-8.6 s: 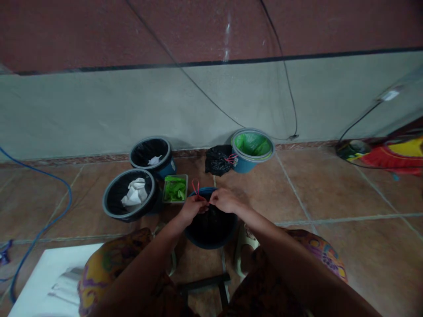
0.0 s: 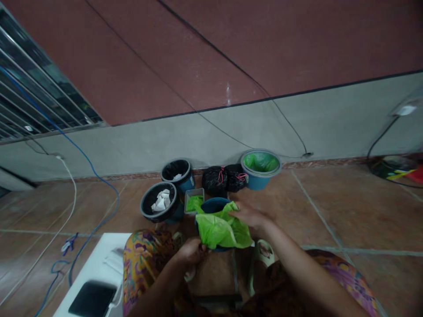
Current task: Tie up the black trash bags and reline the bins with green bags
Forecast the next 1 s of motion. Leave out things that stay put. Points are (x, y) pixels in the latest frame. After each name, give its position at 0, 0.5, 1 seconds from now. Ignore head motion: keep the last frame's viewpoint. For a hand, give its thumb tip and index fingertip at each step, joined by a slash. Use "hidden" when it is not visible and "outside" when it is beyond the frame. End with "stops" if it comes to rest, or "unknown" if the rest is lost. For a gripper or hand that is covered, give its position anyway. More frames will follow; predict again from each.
green bin liner: (222, 229) (237, 235) (232, 243)
right hand: (227, 215)/(228, 216) (224, 201)/(223, 204) (223, 199)/(223, 202)

